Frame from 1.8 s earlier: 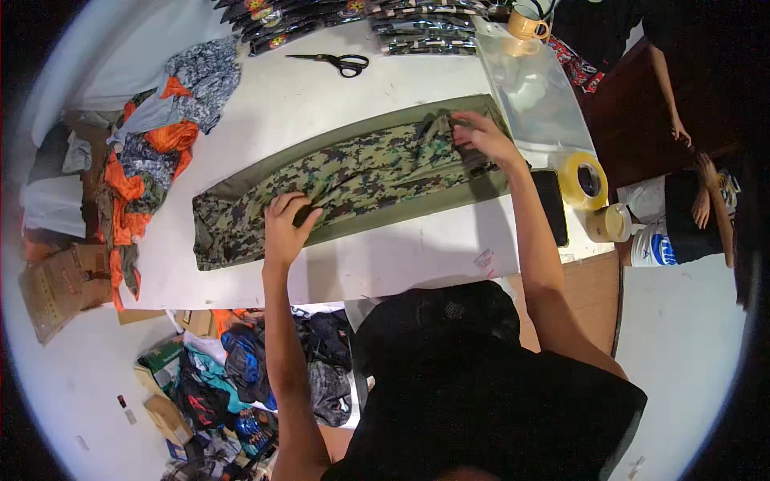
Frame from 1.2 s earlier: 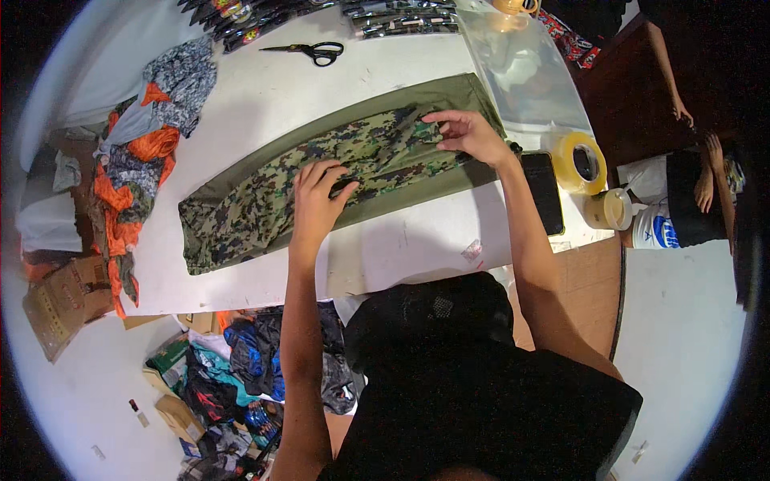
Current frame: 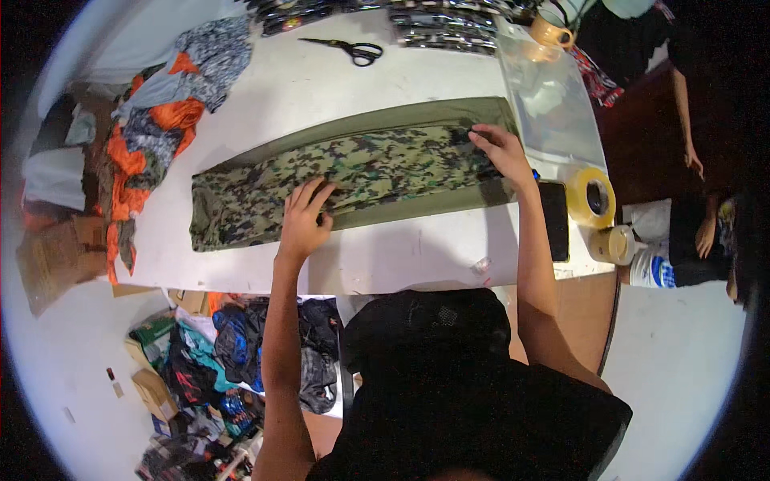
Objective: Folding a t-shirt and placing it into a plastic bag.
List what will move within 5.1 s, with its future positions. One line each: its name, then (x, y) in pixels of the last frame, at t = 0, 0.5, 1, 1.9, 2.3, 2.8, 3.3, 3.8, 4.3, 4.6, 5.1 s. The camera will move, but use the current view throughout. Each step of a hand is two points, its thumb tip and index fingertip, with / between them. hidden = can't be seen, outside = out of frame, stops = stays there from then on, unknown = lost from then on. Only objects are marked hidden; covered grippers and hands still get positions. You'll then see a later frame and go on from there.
olive green camouflage t-shirt: (355, 171) (337, 180) (344, 177) (349, 175) (368, 168) (379, 164) (382, 169) (375, 172) (335, 175) (318, 178) (389, 143)
left hand: (325, 211)/(332, 186) (244, 166)/(235, 171) (233, 163)/(226, 167) (241, 159)/(234, 152) (368, 194)/(365, 180) (352, 181)/(354, 173) (370, 193)/(367, 169) (327, 170)/(308, 145) (347, 173)/(329, 150) (382, 169)/(362, 144) (434, 141)/(425, 120)
right hand: (476, 140)/(475, 137) (495, 113)/(488, 105) (493, 122)/(496, 108) (496, 134)/(496, 117) (512, 171)/(499, 150) (524, 169)/(510, 141) (450, 174)/(452, 154) (452, 164)/(471, 134) (452, 137)/(477, 133) (462, 129)/(470, 123) (510, 56)/(511, 34)

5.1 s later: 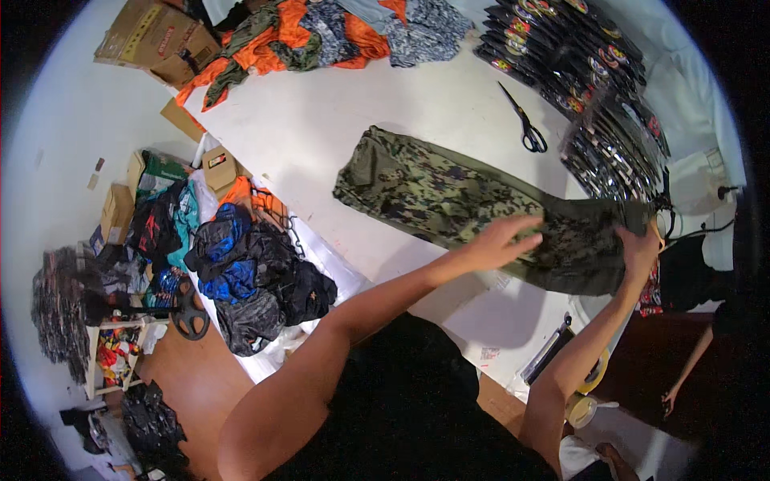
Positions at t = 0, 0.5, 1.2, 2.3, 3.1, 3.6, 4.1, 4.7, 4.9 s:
olive green camouflage t-shirt: (493, 210) (471, 204) (457, 202) (487, 221) stops
left hand: (538, 242)/(540, 221) (444, 179)/(432, 174) (408, 186)/(395, 171) (403, 212)/(404, 197) (402, 204)/(408, 197) (410, 207)/(414, 192) (428, 242)/(429, 220) (420, 246)/(422, 224) (423, 246)/(423, 223)
right hand: (618, 226)/(630, 213) (441, 217)/(463, 200) (393, 267)/(388, 240) (426, 233)/(432, 209) (430, 228)/(434, 212) (442, 230)/(457, 208) (454, 234)/(463, 220) (427, 242)/(433, 228) (428, 239)/(436, 229)

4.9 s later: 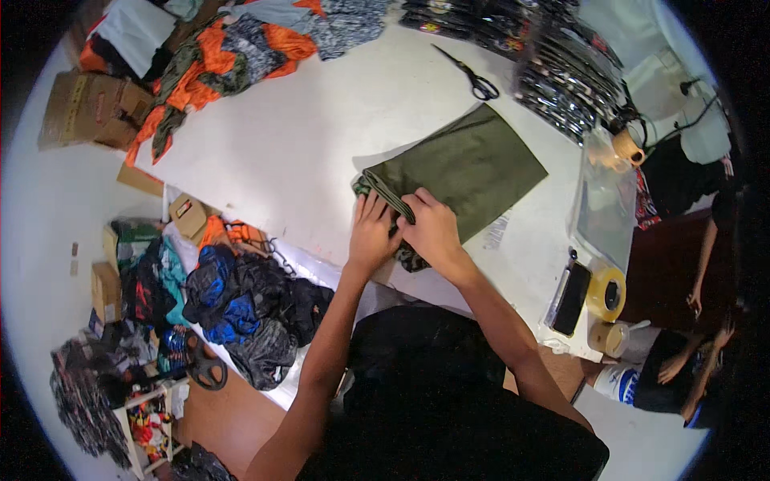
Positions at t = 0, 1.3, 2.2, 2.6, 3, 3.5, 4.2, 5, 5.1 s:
olive green camouflage t-shirt: (454, 180) (443, 183) (452, 178) (452, 186) (457, 189) (500, 203) (460, 191) (466, 217) (468, 218)
left hand: (401, 225)/(394, 203) (377, 208)/(366, 208) (427, 201)/(417, 178) (424, 202)/(413, 171) (422, 192)/(420, 160) (471, 204)/(468, 171) (414, 208)/(407, 202) (400, 186)/(399, 184) (406, 187)/(400, 187)
right hand: (404, 217)/(407, 204) (422, 261)/(416, 242) (413, 182)/(413, 153) (479, 154)/(498, 138) (523, 182)/(532, 188) (562, 165)/(574, 168) (443, 157)/(449, 149) (499, 165)/(499, 159) (497, 165)/(496, 159)

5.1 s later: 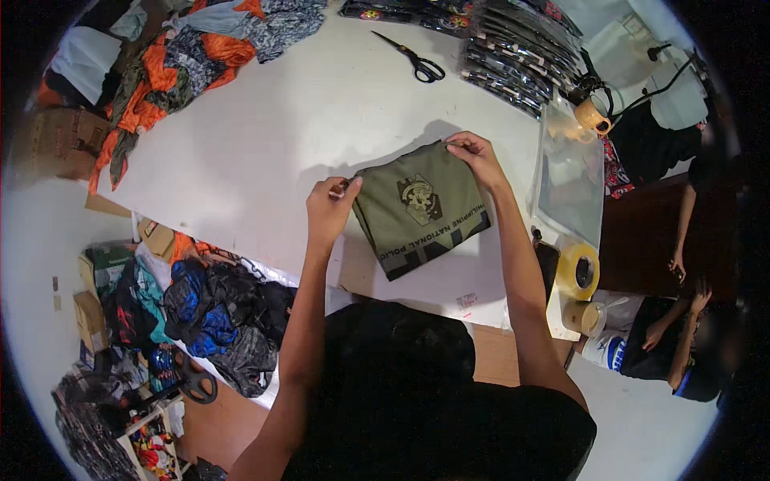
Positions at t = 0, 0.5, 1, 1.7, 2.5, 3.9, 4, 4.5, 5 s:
olive green camouflage t-shirt: (421, 207) (415, 200) (409, 203) (398, 156) (378, 157) (382, 158) (379, 158) stops
left hand: (352, 182)/(347, 182) (344, 176)/(340, 183) (349, 179)/(339, 179) (341, 154)/(329, 144) (342, 207)/(337, 190) (323, 179)/(321, 180) (320, 183)/(319, 183) (326, 186)/(324, 185) (329, 198)/(325, 189)
right hand: (448, 148)/(447, 142) (435, 140)/(438, 137) (425, 143)/(424, 142) (437, 134)/(441, 121) (438, 187)/(431, 175) (442, 173)/(439, 157) (435, 187)/(437, 162) (434, 183)/(437, 160) (430, 177)/(434, 163)

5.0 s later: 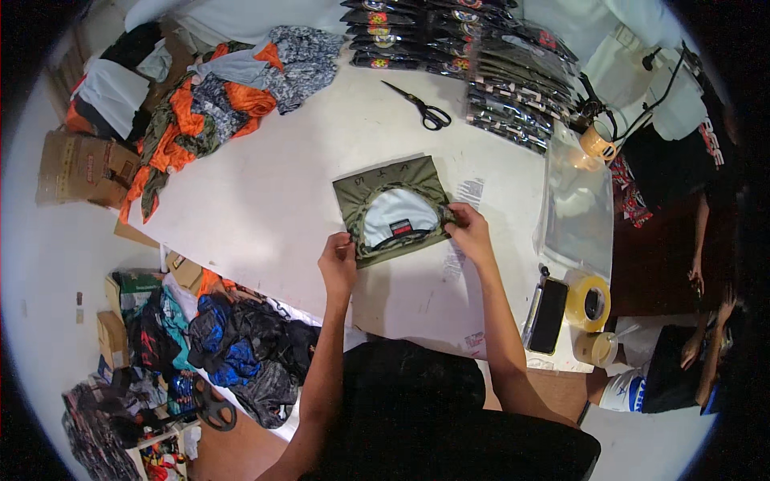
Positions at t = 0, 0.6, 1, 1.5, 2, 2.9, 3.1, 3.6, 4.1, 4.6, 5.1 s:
olive green camouflage t-shirt: (393, 210) (400, 211) (404, 209) (417, 218) (427, 234) (419, 239) stops
clear plastic bag: hidden hidden hidden (583, 207) (580, 210) (416, 169) (384, 152) (373, 141) (401, 151) (415, 157) (391, 157)
left hand: (350, 243)/(347, 235) (393, 209)/(380, 186) (399, 206)/(388, 181) (413, 219)/(400, 186) (392, 193)/(395, 186) (387, 186)/(390, 187) (355, 185)/(355, 185) (359, 164)/(353, 159) (369, 181)/(366, 172) (372, 192)/(365, 174) (366, 209)/(351, 192)
right hand: (444, 223)/(448, 209) (399, 203)/(399, 176) (405, 201)/(405, 174) (550, 216)/(561, 211) (572, 216)/(574, 218) (450, 223)/(448, 209) (433, 194)/(429, 189) (428, 170)/(421, 159) (453, 178)/(442, 163) (471, 191)/(466, 182) (472, 196)/(467, 186)

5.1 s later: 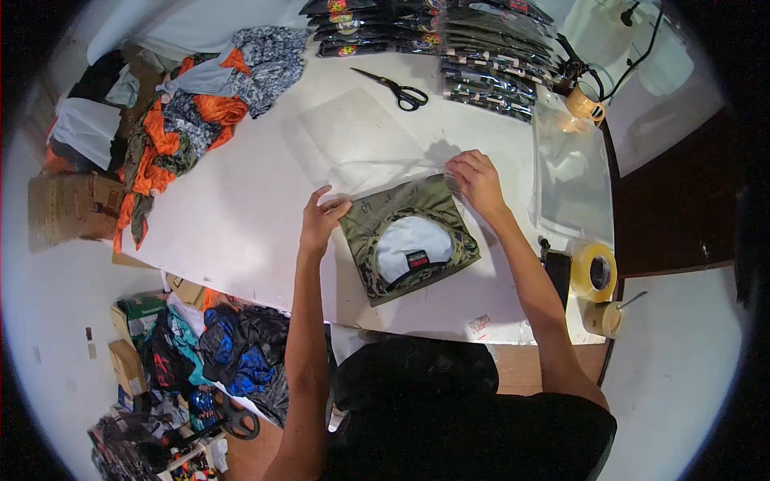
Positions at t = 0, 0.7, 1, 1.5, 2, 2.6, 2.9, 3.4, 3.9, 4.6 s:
olive green camouflage t-shirt: (407, 237) (407, 237) (407, 237) (413, 254) (418, 281) (370, 201) (371, 196) (359, 154) (355, 155) (364, 167)
clear plastic bag: (367, 147) (378, 152) (377, 157) (391, 200) (401, 234) (374, 203) (378, 211) (371, 182) (370, 194) (377, 202)
left hand: (348, 204)/(332, 188) (347, 206)/(334, 186) (348, 204)/(337, 186) (364, 245)/(357, 227) (372, 298)/(367, 278) (338, 250)/(329, 232) (336, 262)/(334, 250) (309, 255)/(304, 242) (324, 219)/(335, 195) (349, 156)/(340, 138)
right hand: (457, 174)/(450, 166) (429, 157)/(438, 159) (424, 165)/(425, 162) (460, 223)/(454, 199) (468, 275)/(466, 250) (437, 223)/(435, 198) (437, 232)/(434, 223) (454, 203)/(451, 184) (424, 183)/(400, 168) (363, 149)/(362, 127)

